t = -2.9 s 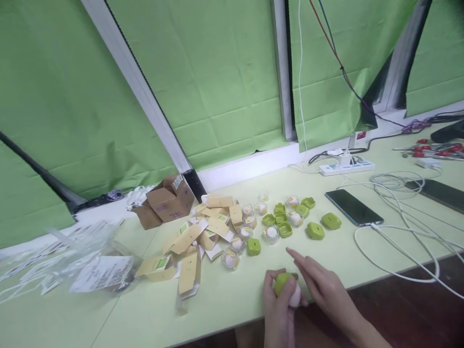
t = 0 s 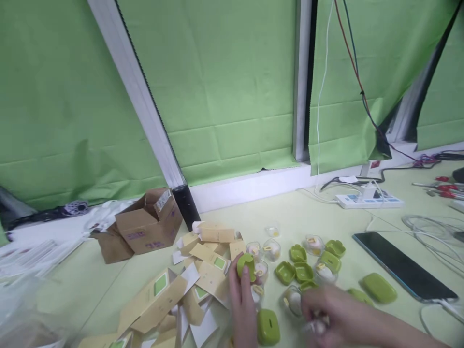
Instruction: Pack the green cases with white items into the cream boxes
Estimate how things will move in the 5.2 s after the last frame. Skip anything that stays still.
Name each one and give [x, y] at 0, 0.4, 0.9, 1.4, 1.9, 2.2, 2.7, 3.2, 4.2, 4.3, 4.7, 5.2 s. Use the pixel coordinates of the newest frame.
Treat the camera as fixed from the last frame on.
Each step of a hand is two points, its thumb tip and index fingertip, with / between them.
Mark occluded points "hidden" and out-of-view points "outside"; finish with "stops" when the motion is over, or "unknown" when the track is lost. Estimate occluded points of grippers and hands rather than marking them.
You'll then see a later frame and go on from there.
green plastic case: [246, 267] [244, 269] [244, 267] [273, 277] [274, 273] [275, 278] [280, 285] [304, 299] [351, 266] stops
white egg-shaped item: [318, 327] [309, 325] [297, 324] [297, 332] [297, 332] [297, 332] [297, 332] [297, 332] [293, 243] [288, 229] [284, 236] [284, 236]
clear plastic cup: [273, 231] [272, 229] [295, 331] [297, 336] [297, 336] [297, 336] [297, 336] [297, 336] [293, 246] [288, 231] [284, 238] [284, 238]
small red screwdriver: hidden hidden hidden hidden [312, 276] [311, 279] [312, 277] [338, 297] hidden hidden hidden [360, 345]
clear plastic cup: [227, 346] [227, 346] [227, 346] [227, 346] [227, 346] [227, 346] [227, 346] [227, 346] [227, 346] [227, 346] [227, 346] outside
left hand: [244, 265]/[241, 255] [239, 266]/[237, 257] [236, 267]/[239, 257] [277, 280]/[269, 263] [276, 275]/[279, 275] [284, 283]/[280, 273] [290, 292]/[284, 283] [293, 298]/[294, 292] [304, 255]/[293, 239] [297, 231]/[290, 224] [282, 256]/[277, 247] outside/[228, 341]
right hand: [304, 320]/[308, 314] [266, 225]/[266, 221] [300, 341]/[283, 312] [283, 267]/[282, 270] [284, 270]/[283, 274] [285, 275]/[285, 281] [286, 278]/[290, 289] [314, 326]/[295, 286] [352, 265]/[347, 258] [359, 259]/[354, 255] [351, 341]/[320, 320] [288, 347]/[270, 342]

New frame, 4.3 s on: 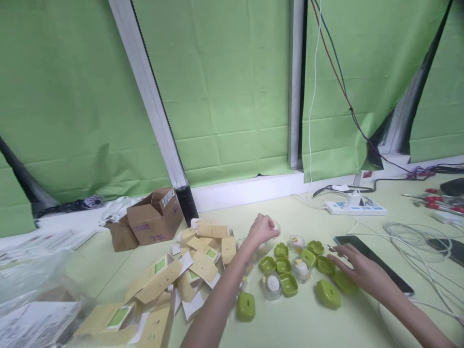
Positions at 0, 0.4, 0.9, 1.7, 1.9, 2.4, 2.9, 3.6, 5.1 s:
green plastic case: [246, 306] [246, 306] [246, 306] [246, 306] [246, 306] [246, 306] [261, 281] [253, 270] [259, 275]
white egg-shaped item: [215, 323] [215, 323] [217, 330] [272, 309] [320, 332] [339, 311] [314, 294] [281, 271] [278, 284]
clear plastic cup: [215, 319] [215, 319] [217, 334] [246, 293] [227, 329] [245, 320] stops
left hand: [280, 230]/[275, 224] [262, 249]/[260, 243] outside/[212, 317] [237, 311]/[249, 280] [228, 337]/[220, 310] [252, 329]/[236, 296] [266, 291]/[259, 274] [246, 264]/[253, 270] [255, 270]/[261, 273]
right hand: [331, 256]/[330, 255] [314, 322]/[290, 304] [259, 320]/[245, 316] [270, 289]/[267, 295] [299, 324]/[297, 323] [334, 302]/[329, 307] [318, 232]/[318, 233] [265, 272]/[269, 269] [267, 277]/[262, 278]

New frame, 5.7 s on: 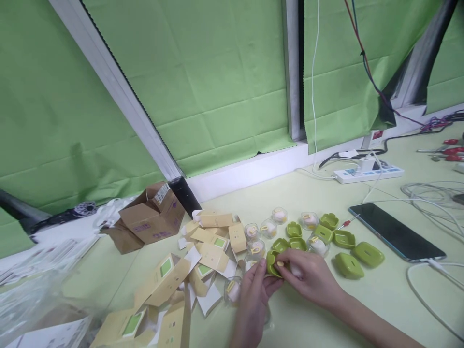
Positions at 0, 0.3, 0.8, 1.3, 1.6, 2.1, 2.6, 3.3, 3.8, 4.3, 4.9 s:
green plastic case: [273, 265] [277, 264] [276, 271] [282, 261] [263, 261] [271, 277] [272, 282] [273, 286] [274, 289] [278, 298] [285, 301]
white egg-shaped item: [296, 271] [299, 269] [298, 265] [301, 266] [296, 254] [284, 272] [281, 276] [280, 286] [283, 283] [285, 291] [287, 291]
left hand: [266, 261]/[272, 262] [280, 271]/[276, 270] [280, 282]/[270, 274] [282, 286]/[266, 253] [265, 266]/[260, 248] [270, 269]/[278, 262] [269, 267]/[281, 268] [273, 274]/[283, 276] [273, 279]/[283, 272] [280, 290]/[285, 278] [287, 305]/[281, 284]
right hand: [281, 264]/[278, 266] [284, 265]/[281, 268] [279, 283]/[271, 246] [281, 279]/[275, 254] [293, 250]/[289, 235] [278, 285]/[270, 267] [278, 286]/[267, 269] [277, 292]/[261, 283] [277, 292]/[266, 283] [277, 301]/[271, 291] [286, 303]/[274, 291]

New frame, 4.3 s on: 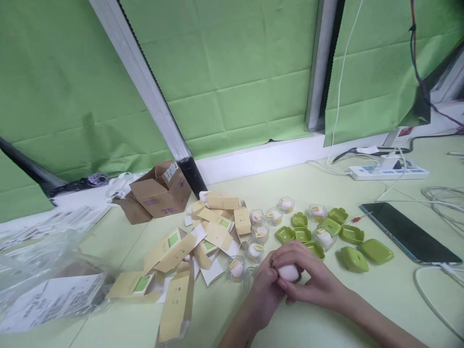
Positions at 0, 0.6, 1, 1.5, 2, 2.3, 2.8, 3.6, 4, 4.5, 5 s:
green plastic case: [281, 277] [287, 281] [283, 276] [279, 269] [293, 252] [274, 278] [273, 303] [284, 217] [301, 216] hidden hidden
white egg-shaped item: [289, 273] [290, 272] [287, 267] [283, 262] [281, 254] [266, 286] [270, 261] [276, 224] [291, 215] [287, 217] hidden
clear plastic cup: [249, 279] [249, 279] [249, 279] [249, 279] [249, 279] [258, 294] [268, 314] [275, 224] [289, 213] [286, 214] hidden
cream box with green label: [177, 253] [177, 253] [177, 253] [177, 253] [177, 253] [177, 253] [177, 253] [220, 237] [257, 223] [297, 268] [286, 251]
left hand: [284, 271]/[289, 261] [289, 285]/[284, 266] [291, 280]/[287, 263] [275, 268]/[283, 251] [248, 316]/[234, 278] [265, 303]/[254, 279] [278, 325]/[254, 282] [208, 253]/[220, 227] [265, 230]/[226, 211] [307, 295]/[285, 243] [284, 252]/[270, 226]
right hand: [280, 281]/[275, 271] [287, 283]/[279, 270] [290, 281]/[287, 288] [284, 280]/[273, 247] [282, 267]/[279, 238] [276, 299]/[265, 264] [281, 318]/[257, 306] [288, 223]/[276, 208] [303, 213]/[292, 209] [293, 211]/[285, 212] [286, 223]/[280, 227]

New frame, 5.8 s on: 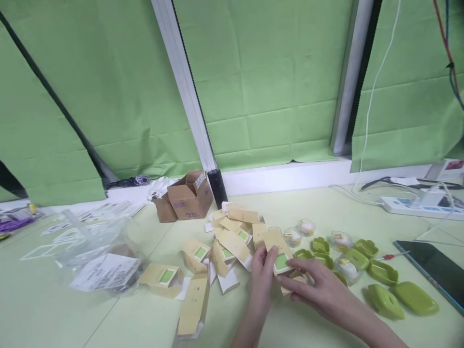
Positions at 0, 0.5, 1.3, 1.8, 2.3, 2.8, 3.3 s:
cream box with green label: [278, 253] [283, 257] [317, 313] [318, 315] [323, 210] stops
clear plastic cup: [256, 290] [256, 290] [256, 290] [256, 290] [256, 293] [273, 278] [281, 285]
left hand: [276, 247]/[279, 245] [281, 248]/[284, 244] [328, 345]/[304, 301] outside/[311, 305] [262, 310]/[247, 279] [273, 311]/[293, 283] [282, 294]/[276, 271]
right hand: [296, 287]/[285, 275] [296, 281]/[286, 278] [324, 301]/[311, 297] [321, 328]/[307, 294] [317, 209]/[322, 199] [303, 268]/[282, 270] [343, 293]/[333, 290]

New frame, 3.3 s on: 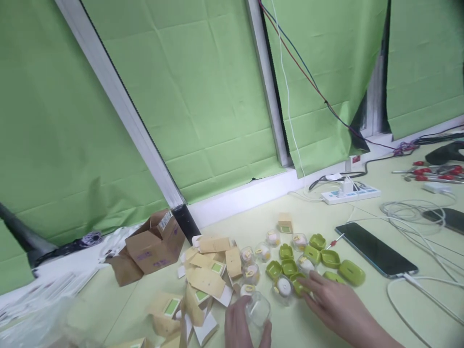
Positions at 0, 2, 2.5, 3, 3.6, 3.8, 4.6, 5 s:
green plastic case: [299, 284] [277, 311] outside outside [268, 263] [260, 265] [266, 288] [270, 300]
white egg-shaped item: hidden hidden hidden outside [290, 259] [280, 246] [270, 284] [272, 291]
left hand: [258, 319]/[250, 296] [276, 319]/[286, 322] unknown
right hand: [303, 294]/[297, 294] [282, 315]/[278, 319] [248, 345]/outside outside/[254, 321] [282, 272]/[271, 237] [279, 247]/[272, 236] [273, 300]/[264, 277] [276, 302]/[260, 286]

